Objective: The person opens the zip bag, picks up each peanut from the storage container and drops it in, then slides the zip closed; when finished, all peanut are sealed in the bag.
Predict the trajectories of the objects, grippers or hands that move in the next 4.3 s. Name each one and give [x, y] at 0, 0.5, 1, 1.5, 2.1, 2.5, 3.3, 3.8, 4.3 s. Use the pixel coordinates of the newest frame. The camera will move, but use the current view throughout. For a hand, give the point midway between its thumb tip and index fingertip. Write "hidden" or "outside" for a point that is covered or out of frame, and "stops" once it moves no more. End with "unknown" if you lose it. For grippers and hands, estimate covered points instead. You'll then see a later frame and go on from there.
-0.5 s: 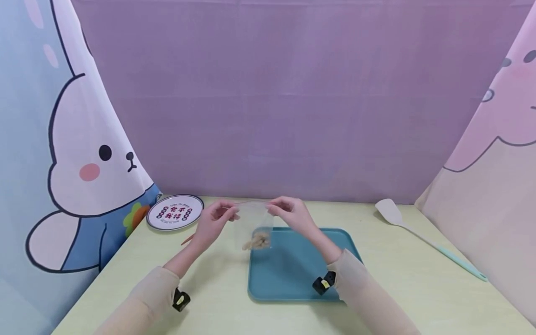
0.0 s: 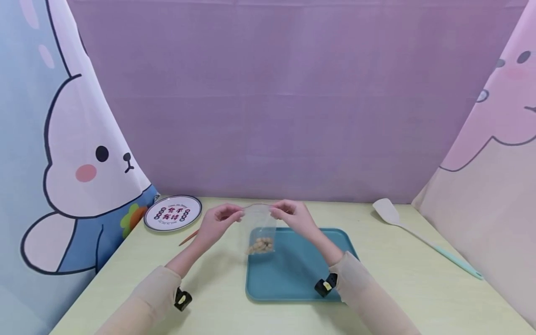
clear zip bag with peanuts: [260, 231] [261, 233] [254, 238] [256, 239] [260, 237] [258, 233] [254, 229] [239, 238] [223, 256]
left hand: [241, 213] [243, 216] [244, 216] [246, 217] [248, 215] [242, 209] [235, 207] [217, 216] [206, 230]
right hand: [269, 211] [272, 211] [264, 214] [251, 218] [253, 219] [262, 216] [271, 214] [252, 221] [236, 233]

